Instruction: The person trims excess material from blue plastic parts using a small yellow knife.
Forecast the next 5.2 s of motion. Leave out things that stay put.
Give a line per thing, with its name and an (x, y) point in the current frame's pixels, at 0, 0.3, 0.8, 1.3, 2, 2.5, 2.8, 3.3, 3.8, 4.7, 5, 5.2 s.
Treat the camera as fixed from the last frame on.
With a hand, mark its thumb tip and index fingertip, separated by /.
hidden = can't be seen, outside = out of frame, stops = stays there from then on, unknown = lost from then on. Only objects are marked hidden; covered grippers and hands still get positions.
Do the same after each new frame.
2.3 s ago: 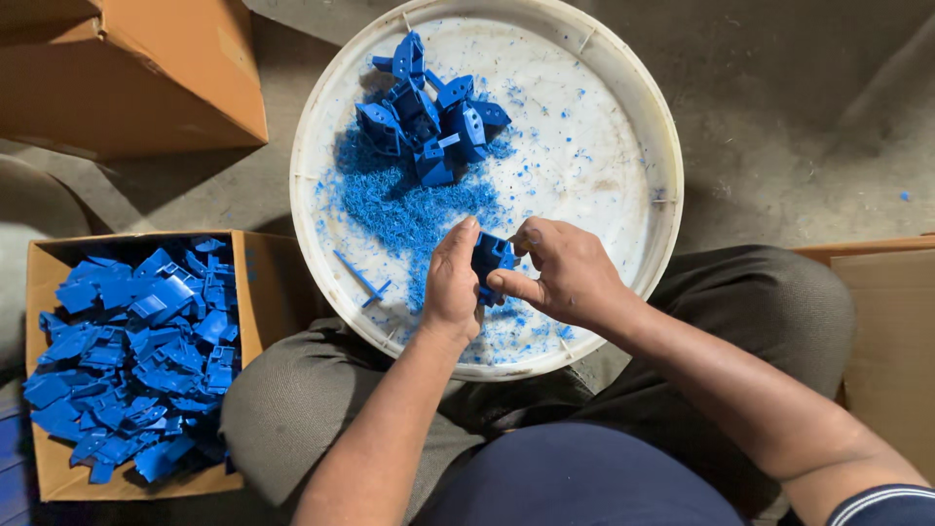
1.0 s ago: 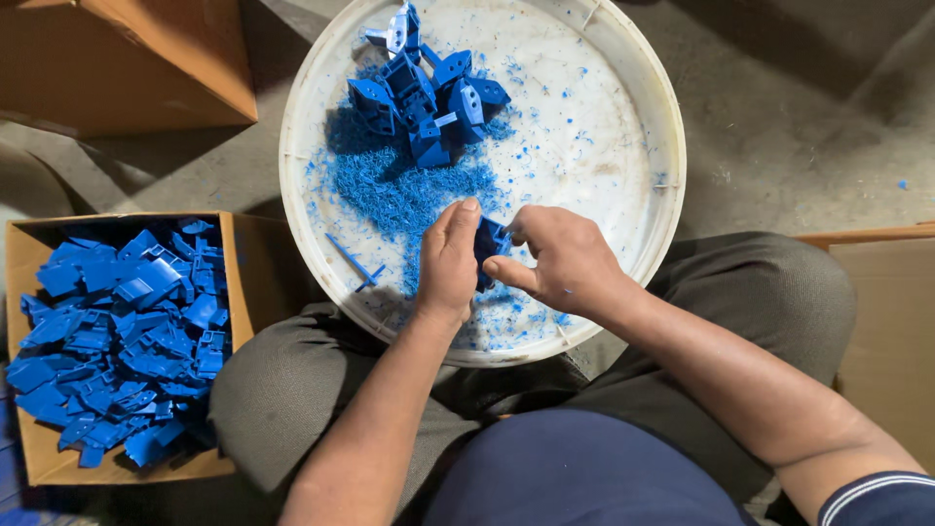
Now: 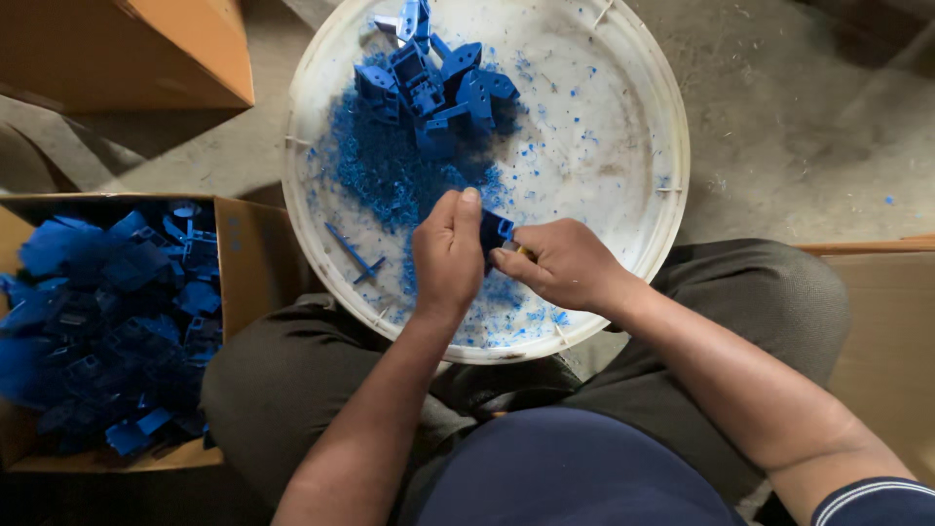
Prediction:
blue plastic housing part: (495, 234) (493, 229) (496, 231) (494, 226) (491, 222) (487, 216) (483, 237) stops
small yellow knife: (522, 250) (519, 228) (516, 238) (514, 244) (522, 239) (512, 241) (525, 227) (514, 232) stops
left hand: (468, 190)/(472, 228) (464, 195)/(473, 221) (471, 200)/(475, 224) (464, 198)/(471, 225) (487, 227)/(482, 214) (483, 216)/(478, 209) (470, 197)/(476, 217) (486, 203)/(489, 224) stops
right hand: (493, 260)/(521, 264) (490, 259)/(525, 235) (486, 259)/(524, 243) (486, 259)/(523, 253) (492, 258)/(536, 256) (490, 259)/(532, 253) (490, 279)/(519, 231) (484, 297)/(514, 233) (483, 292)/(515, 232) (484, 290)/(518, 245) stops

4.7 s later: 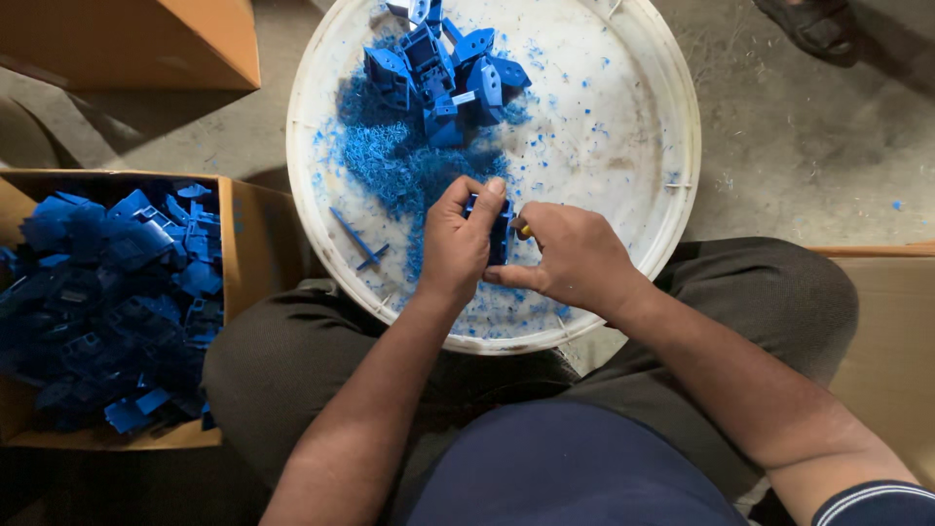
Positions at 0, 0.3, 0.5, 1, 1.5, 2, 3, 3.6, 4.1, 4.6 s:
blue plastic housing part: (497, 229) (493, 229) (494, 230) (494, 229) (491, 229) (489, 228) (487, 211) (482, 217) (486, 219) (491, 221)
small yellow knife: (523, 228) (515, 229) (518, 227) (515, 243) (512, 235) (512, 246) (524, 236) (526, 218) (524, 222) (525, 226)
left hand: (497, 185)/(497, 212) (492, 184)/(493, 210) (492, 186)/(495, 209) (489, 185)/(494, 207) (487, 184)/(491, 208) (478, 180)/(481, 209) (445, 185)/(460, 197) (467, 179)/(468, 192) (474, 182)/(470, 204) (480, 175)/(479, 197)
right hand: (489, 280)/(524, 235) (488, 279)/(522, 235) (487, 280)/(522, 232) (486, 282)/(522, 247) (484, 281)/(521, 243) (484, 277)/(525, 255) (496, 244)/(529, 254) (490, 260)/(516, 217) (489, 260)/(521, 223) (493, 259)/(527, 233)

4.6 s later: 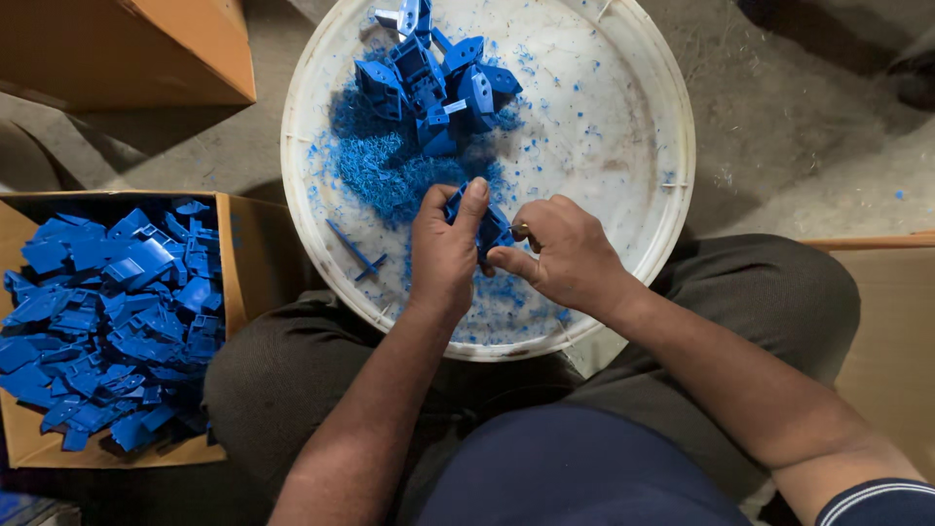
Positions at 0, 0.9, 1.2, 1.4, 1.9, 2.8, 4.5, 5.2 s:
blue plastic housing part: (488, 226) (489, 227) (489, 227) (489, 226) (490, 228) (492, 240) hidden (397, 119)
small yellow knife: (522, 231) (524, 227) (524, 229) (526, 227) (523, 230) (563, 228) hidden (468, 127)
left hand: (476, 182)/(476, 203) (478, 184)/(476, 208) (480, 184)/(476, 207) (479, 184)/(477, 208) (481, 184)/(478, 206) (505, 198)/(488, 215) (481, 161)/(462, 146) (394, 101)/(367, 53)
right hand: (491, 264)/(524, 238) (491, 264)/(525, 230) (492, 265)/(527, 235) (492, 264)/(528, 230) (492, 266)/(527, 235) (493, 283)/(539, 251) (468, 234)/(459, 220) (452, 158)/(450, 126)

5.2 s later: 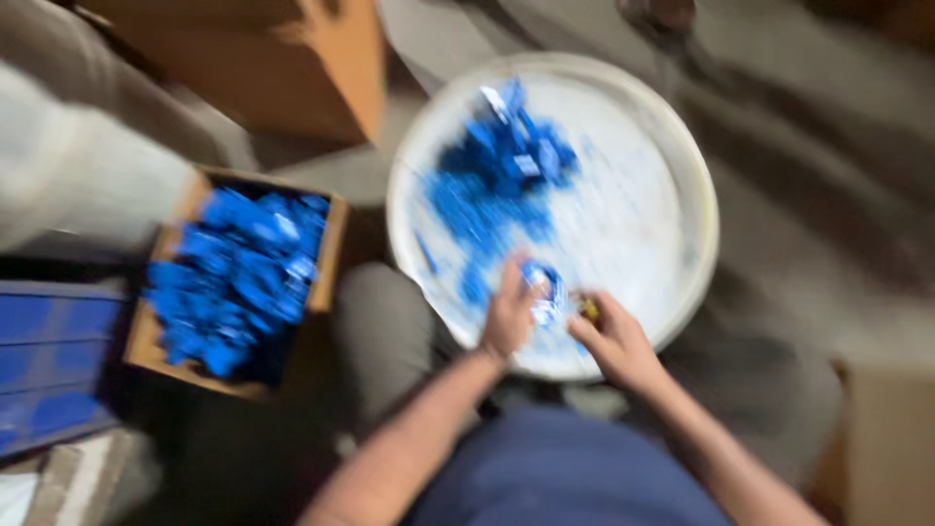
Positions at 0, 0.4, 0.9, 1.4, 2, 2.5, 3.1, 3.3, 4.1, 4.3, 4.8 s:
blue plastic housing part: (541, 291) (578, 389) (593, 392) (547, 342) (566, 396) (577, 395) stops
small yellow knife: (587, 307) (609, 383) (626, 389) (627, 415) (600, 427) (598, 433) (614, 425) (606, 432) (601, 425) (601, 419) (612, 439)
left hand: (544, 280)/(530, 248) (570, 388)/(551, 348) (593, 403)/(574, 390) (536, 331)/(534, 335) (555, 378)/(551, 380) (566, 375)/(563, 379) (562, 378)/(562, 383) (564, 378)/(562, 383) (565, 376)/(560, 385) (563, 375)/(560, 386) (565, 373)/(561, 377)
right hand: (572, 325)/(572, 303) (563, 357)/(566, 345) (594, 383)/(589, 351) (643, 441)/(624, 422) (613, 443)/(595, 410) (612, 453)/(593, 417) (621, 444)/(606, 407) (615, 453)/(600, 414) (615, 453)/(600, 420) (615, 446)/(601, 419) (616, 460)/(605, 421)

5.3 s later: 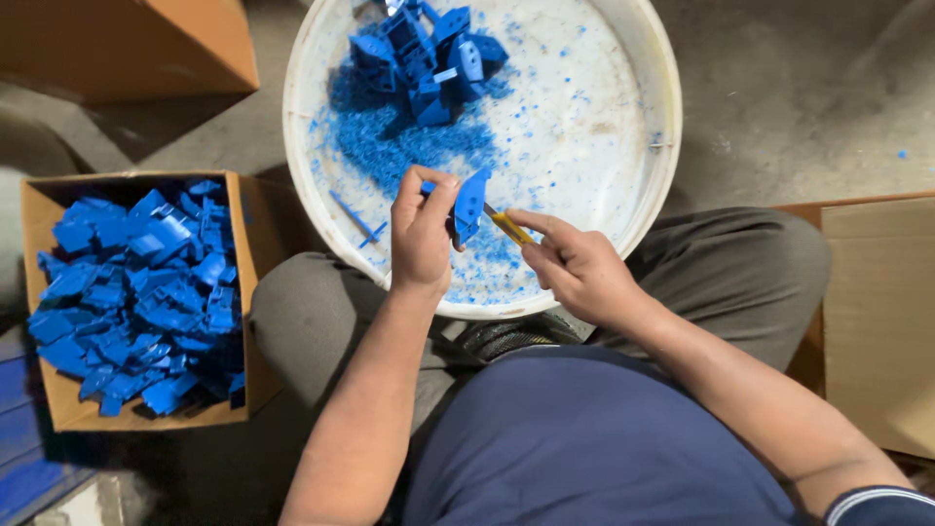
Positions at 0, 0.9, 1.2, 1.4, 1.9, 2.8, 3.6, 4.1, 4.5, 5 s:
blue plastic housing part: (466, 206) (467, 220) (470, 222) (469, 220) (467, 216) (460, 205) (492, 240) (500, 257) (497, 254) (495, 245)
small yellow knife: (511, 229) (512, 253) (495, 266) (510, 261) (497, 244) (521, 245) (548, 245) (523, 274) (520, 270) (520, 257)
left hand: (449, 180)/(452, 187) (451, 197)/(451, 204) (452, 199)/(451, 205) (449, 199)/(451, 202) (448, 194)/(448, 200) (443, 184)/(440, 192) (522, 278)/(504, 223) (521, 293)/(520, 244) (529, 286)/(519, 246) (536, 273)/(511, 234)
right hand: (527, 254)/(513, 212) (518, 270)/(502, 236) (515, 284)/(495, 250) (515, 279)/(494, 245) (521, 270)/(496, 238) (524, 261)/(518, 227) (550, 262)/(536, 234) (536, 281)/(535, 259) (538, 277)/(533, 260) (539, 270)/(530, 249)

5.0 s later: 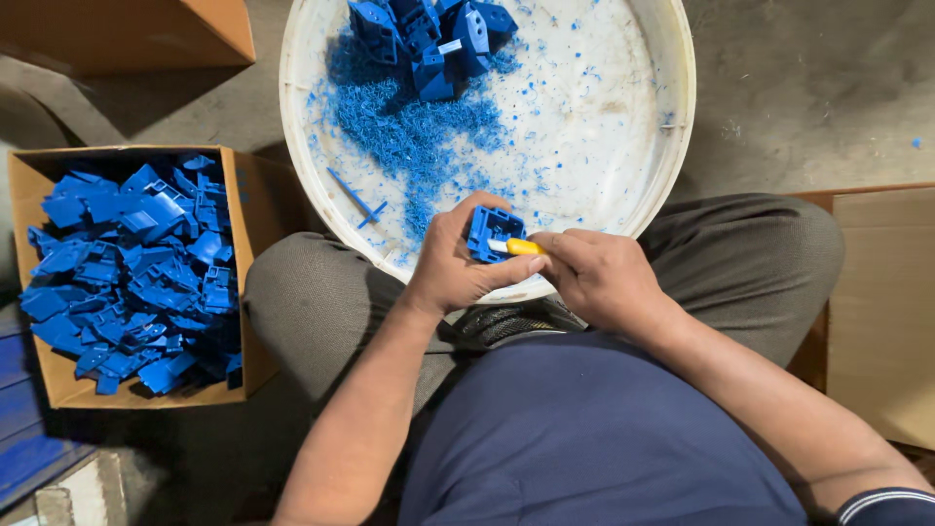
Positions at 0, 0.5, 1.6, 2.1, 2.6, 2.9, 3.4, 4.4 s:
left hand: (538, 266)/(513, 222) (548, 258)/(516, 225) (536, 273)/(514, 225) (541, 272)/(517, 223) (532, 260)/(511, 219) (525, 256)/(509, 213) (526, 258)/(516, 216) (554, 252)/(516, 220)

